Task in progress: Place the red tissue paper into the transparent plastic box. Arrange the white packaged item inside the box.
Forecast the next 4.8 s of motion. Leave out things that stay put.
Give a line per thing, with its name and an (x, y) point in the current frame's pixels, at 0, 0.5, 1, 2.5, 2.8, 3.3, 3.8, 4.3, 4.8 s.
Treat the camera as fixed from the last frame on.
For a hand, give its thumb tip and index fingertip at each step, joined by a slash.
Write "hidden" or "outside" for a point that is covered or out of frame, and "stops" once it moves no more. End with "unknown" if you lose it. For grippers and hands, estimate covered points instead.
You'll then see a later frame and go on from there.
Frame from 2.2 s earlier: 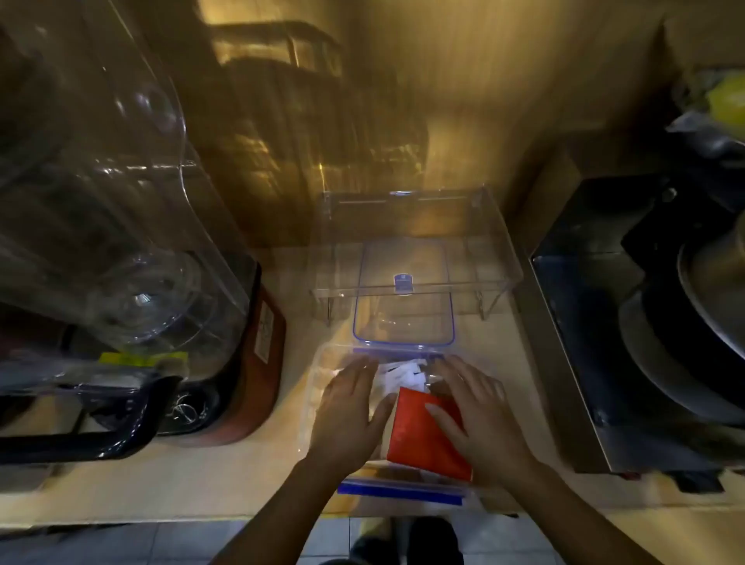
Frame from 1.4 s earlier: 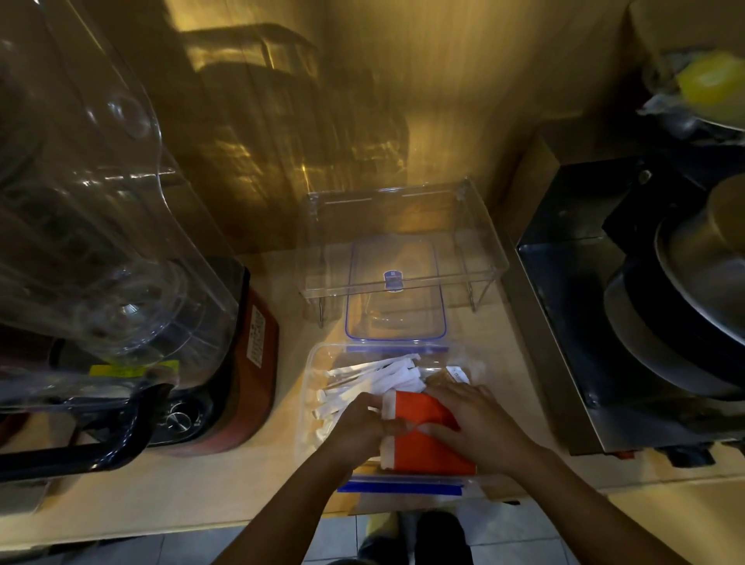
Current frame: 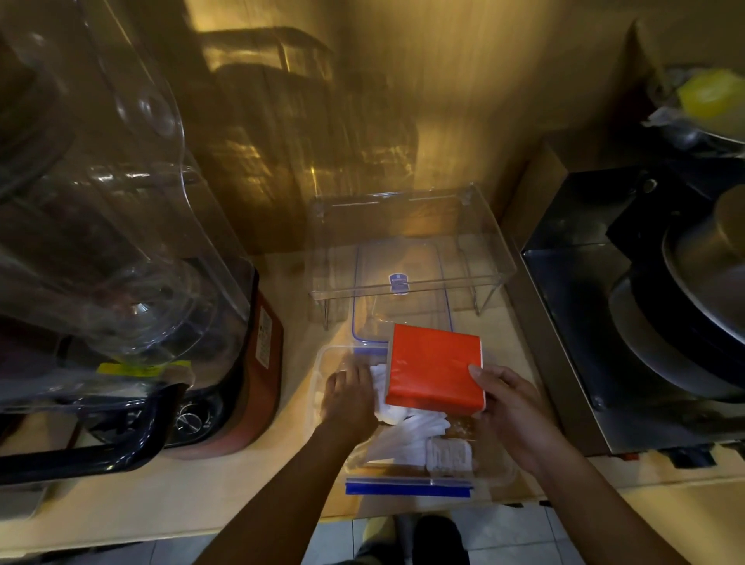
red tissue pack: (434, 368) (449, 351) (443, 354) (378, 389) (369, 396) (370, 395) (369, 397) (370, 396) (372, 403)
bunch of white wrapped sticks: (393, 426) (412, 426) (413, 442) (403, 456) stops
white charger plug: hidden (416, 394) (416, 394) (416, 394) (416, 394) (416, 394) (416, 394) (432, 390) (444, 389)
left hand: (375, 406)/(368, 357) (396, 431)/(404, 408) (402, 398)/(381, 366) (375, 426)/(364, 352) (371, 421)/(353, 364) (375, 421)/(359, 370) (382, 422)/(380, 374) (378, 423)/(384, 378) (386, 440)/(391, 421)
right hand: (471, 371)/(464, 368) (490, 359)/(473, 351) (480, 359)/(472, 358) (398, 402)/(404, 379) (399, 392)/(401, 375) (399, 442)/(400, 408) (420, 420)/(415, 424) (429, 401)/(442, 375) (432, 463)/(428, 446)

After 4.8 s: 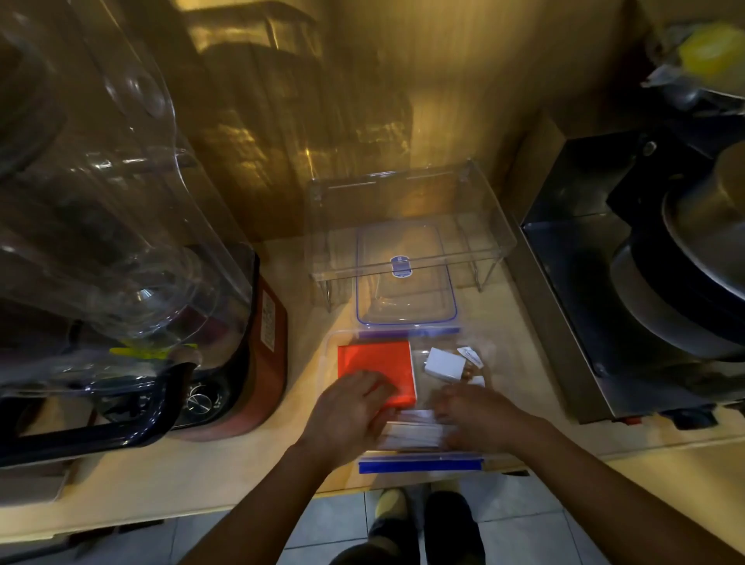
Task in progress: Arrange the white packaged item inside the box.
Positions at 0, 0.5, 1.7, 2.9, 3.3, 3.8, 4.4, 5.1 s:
bunch of white wrapped sticks: (411, 431) (423, 430) (428, 437) (422, 436) (425, 438) (417, 436) stops
brown and white sachet: (473, 381) (473, 381) (473, 381) (468, 404) (467, 394) stops
left hand: (393, 414)/(397, 396) (398, 412)/(406, 398) (403, 437)/(418, 408) (395, 437)/(406, 417) (438, 451)/(445, 423) (434, 453)/(411, 414) (433, 457)/(406, 412) (403, 420)/(390, 420)
right hand: (438, 435)/(434, 420) (471, 413)/(447, 403) (434, 426)/(426, 425) (461, 400)/(458, 388) (436, 446)/(436, 424) (438, 442)/(429, 422) (450, 433)/(444, 427) (448, 447)/(440, 434)

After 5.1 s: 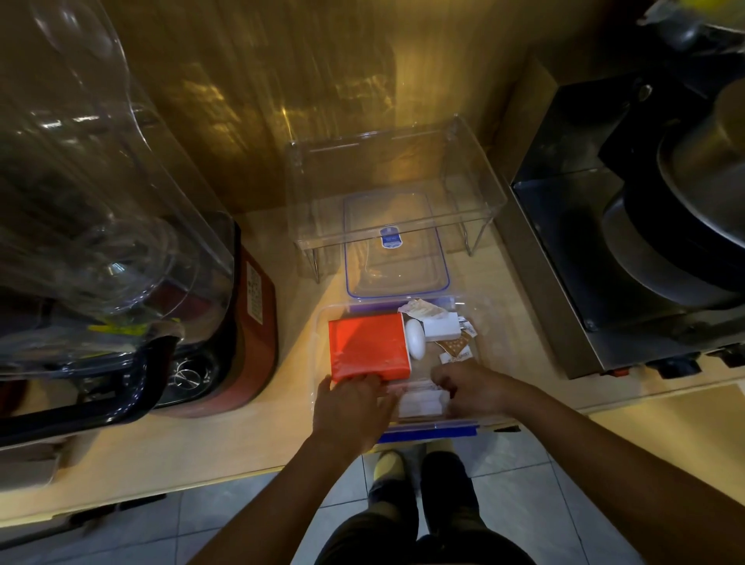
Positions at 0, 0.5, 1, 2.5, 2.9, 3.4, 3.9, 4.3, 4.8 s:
brown and white sachet: (421, 310) (421, 310) (426, 310) (402, 344) (410, 364) (411, 373) (417, 321) (425, 345) (424, 350)
brown and white sachet: (456, 351) (456, 351) (456, 351) (453, 365) (462, 360) (462, 375) (468, 335) (454, 338) (440, 348)
left hand: (398, 384)/(385, 386) (389, 382)/(376, 378) (400, 324)/(404, 331) (400, 327)/(404, 324) (420, 353)/(422, 330) (427, 362)/(429, 339) (420, 334)/(422, 327) (418, 328)/(425, 328) (408, 334)/(405, 336)
right hand: (443, 408)/(435, 397) (444, 402)/(440, 401) (445, 316)/(447, 305) (443, 364)/(441, 360) (453, 357)/(455, 351) (453, 373)/(460, 364) (451, 338)/(461, 335) (444, 339)/(448, 338) (445, 342)/(443, 331)

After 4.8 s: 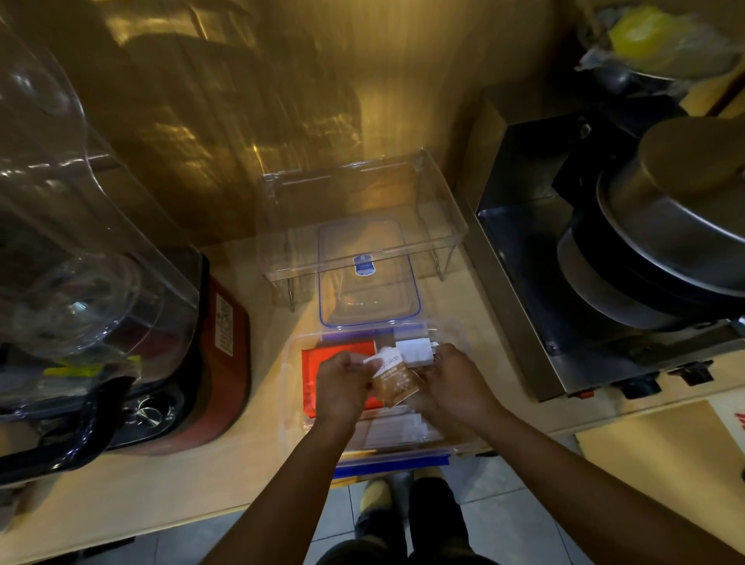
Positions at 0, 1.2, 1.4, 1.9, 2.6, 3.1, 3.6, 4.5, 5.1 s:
white charger plug: (414, 352) (422, 401) (422, 401) (422, 401) (422, 401) (422, 401) (422, 401) (422, 401) (420, 383)
brown and white sachet: (393, 377) (377, 376) (376, 377) (366, 357) (372, 356) (382, 343) (398, 354) (401, 368) (381, 361)
brown and white sachet: (397, 380) (379, 378) (379, 379) (368, 359) (375, 369) (384, 345) (401, 356) (403, 370) (382, 363)
brown and white sachet: hidden hidden (425, 354) (406, 331) (389, 353) (411, 329) (408, 359) (405, 371) (382, 363)
left hand: (377, 362)/(373, 365) (363, 361)/(360, 362) (362, 363)/(358, 365) (353, 344)/(348, 350) (371, 353)/(368, 355) (373, 343)/(368, 349) (382, 353)/(381, 355) (379, 360)/(388, 370) (359, 352)/(369, 356)
right hand: (415, 368)/(414, 358) (428, 374)/(421, 354) (423, 378)/(417, 367) (407, 343)/(405, 343) (387, 359)/(389, 354) (418, 329)/(413, 331) (407, 360)/(417, 349) (407, 353)/(408, 352) (420, 400)/(420, 382)

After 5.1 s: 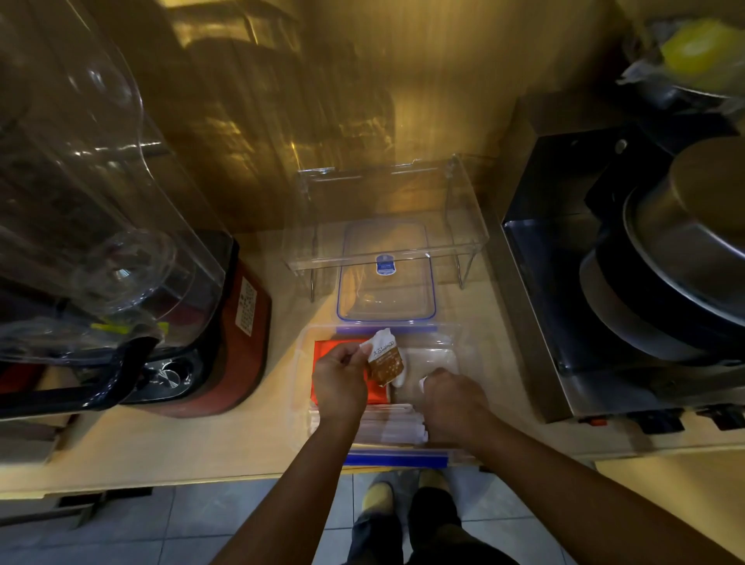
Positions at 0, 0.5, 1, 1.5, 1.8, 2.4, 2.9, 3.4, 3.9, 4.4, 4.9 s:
white charger plug: (425, 386) (425, 364) (423, 363) (423, 363) (423, 363) (424, 355) (412, 354) (408, 353) stops
round white case: (399, 373) (399, 373) (399, 373) (399, 373) (399, 373) (404, 357) (377, 342) (385, 351) (409, 362) (410, 363) (417, 382)
brown and white sachet: (385, 358) (399, 377) (450, 424) stops
brown and white sachet: (387, 360) (401, 379) (450, 424) stops
brown and white sachet: (387, 360) (401, 379) (450, 424) stops
left hand: (366, 346)/(374, 351) (383, 361)/(391, 370) (434, 403)/(433, 407) (430, 414)/(433, 416) (419, 391)/(424, 396) (412, 363)/(392, 347) (379, 350)/(371, 336) (382, 367)/(380, 352) (406, 376)/(396, 348) (427, 375)/(400, 341) (403, 402)/(404, 381)
right hand: (423, 402)/(425, 385) (427, 364)/(405, 337) (450, 392)/(436, 387) (442, 403)/(439, 393) (433, 381)/(427, 362) (428, 374)/(427, 364) (429, 361)/(425, 338) (414, 340)/(418, 346) (411, 358)/(415, 349) (412, 363)/(415, 353) (414, 380)/(419, 374)

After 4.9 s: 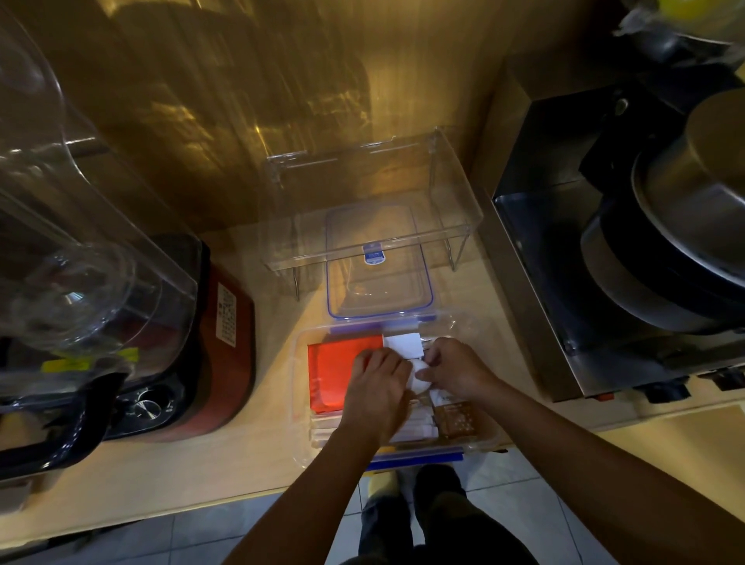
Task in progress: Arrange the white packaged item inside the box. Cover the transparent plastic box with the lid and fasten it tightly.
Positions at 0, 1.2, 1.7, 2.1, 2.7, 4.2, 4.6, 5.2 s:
clear lid with blue rim: (377, 260) (377, 243) (401, 268) (434, 343) (386, 358) (385, 332) (389, 334) (389, 338)
clear plastic box with blue clips: (393, 390) (393, 390) (393, 390) (393, 390) (393, 390) (388, 348) stops
left hand: (407, 397)/(405, 376) (341, 279)/(332, 283) (321, 279)/(327, 291) (330, 280)/(351, 301) (296, 377)/(289, 360) (313, 356)/(285, 338) (370, 319)/(344, 278) (367, 326)/(342, 285)
right hand: (415, 374)/(420, 366) (420, 268)/(426, 272) (470, 274)/(464, 266) (529, 301)/(508, 287) (457, 341)/(466, 306) (448, 314)/(465, 290) (428, 306)/(441, 266) (404, 280)/(424, 275)

